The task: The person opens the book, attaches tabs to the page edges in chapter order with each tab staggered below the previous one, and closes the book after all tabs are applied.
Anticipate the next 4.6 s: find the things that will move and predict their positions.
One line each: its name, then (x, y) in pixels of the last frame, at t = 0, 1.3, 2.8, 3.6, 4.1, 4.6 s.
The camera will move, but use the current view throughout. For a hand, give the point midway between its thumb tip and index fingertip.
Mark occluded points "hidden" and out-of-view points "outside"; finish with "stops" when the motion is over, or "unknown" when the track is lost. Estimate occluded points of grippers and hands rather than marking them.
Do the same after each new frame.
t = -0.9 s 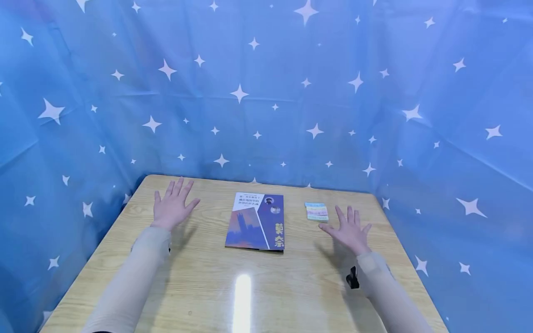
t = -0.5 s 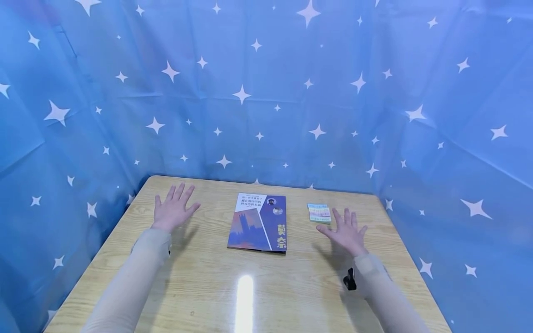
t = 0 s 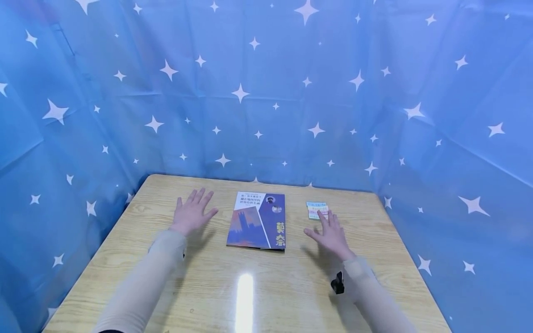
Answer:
purple illustrated book: (257, 220) (259, 220) (258, 218) (240, 211) (233, 214) (233, 216)
left hand: (222, 200) (263, 238) (258, 221) (228, 218) (232, 225) (237, 223)
right hand: (319, 221) (291, 246) (289, 247) (281, 251) stops

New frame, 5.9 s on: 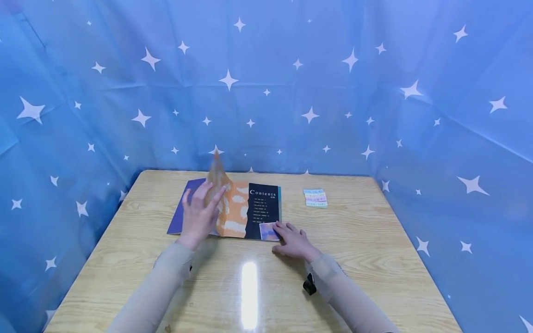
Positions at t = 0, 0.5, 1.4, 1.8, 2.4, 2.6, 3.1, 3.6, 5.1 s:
left hand: (226, 198) (229, 215) (243, 218) (243, 210) (220, 207) (228, 212) (248, 216) (252, 225) (253, 229)
right hand: (279, 237) (279, 238) (266, 237) (278, 230) (276, 241) (270, 244) (271, 245) (274, 246) (312, 197)

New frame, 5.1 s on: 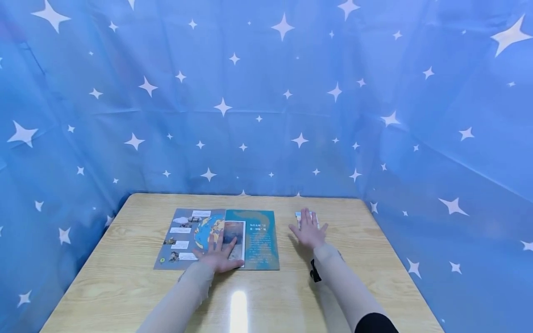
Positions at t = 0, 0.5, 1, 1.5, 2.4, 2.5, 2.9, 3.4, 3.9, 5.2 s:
pack of pastel sticky tabs: (306, 219) (306, 220) (306, 220) (306, 223) (302, 238) stops
light blue patterned sticky tab: (307, 212) (307, 212) (307, 212) (307, 212) (307, 212) (307, 212) (307, 212) (307, 212) (299, 230) (293, 223)
right hand: (304, 217) (306, 218) (305, 219) (303, 223) (300, 236) (303, 233) (316, 233) (313, 234) (312, 234) (306, 219)

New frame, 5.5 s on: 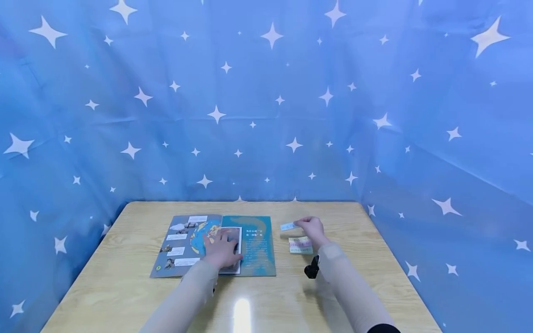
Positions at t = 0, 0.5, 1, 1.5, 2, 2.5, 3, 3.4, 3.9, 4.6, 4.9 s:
light blue patterned sticky tab: (289, 226) (288, 231) (279, 228) (269, 226) (265, 231) (268, 231) (266, 230) stops
left hand: (247, 248) (260, 239) (264, 237) (268, 231) (271, 234) (269, 235) (267, 233) stops
right hand: (303, 223) (302, 227) (295, 224) (285, 222) (280, 227) (283, 223) (282, 224) (279, 226) (277, 227) stops

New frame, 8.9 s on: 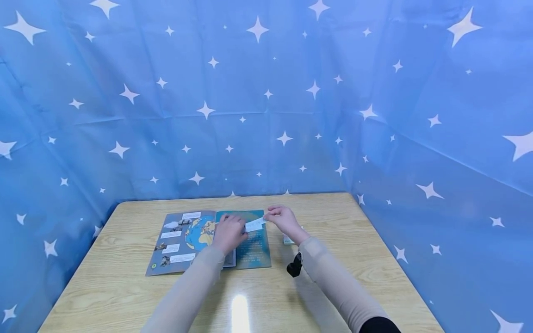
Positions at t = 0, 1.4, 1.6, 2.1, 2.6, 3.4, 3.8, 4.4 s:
light blue patterned sticky tab: (257, 222) (278, 217) (278, 218) (277, 217) (274, 219) (273, 223) (270, 224) (269, 225)
plain light blue tab strip: (254, 228) (290, 258) (289, 258) stops
left hand: (252, 232) (290, 259) (289, 261) (275, 238) (264, 238) (264, 235) stops
right hand: (271, 217) (293, 213) (293, 214) (292, 215) (291, 217) (288, 221) (285, 222) (283, 223)

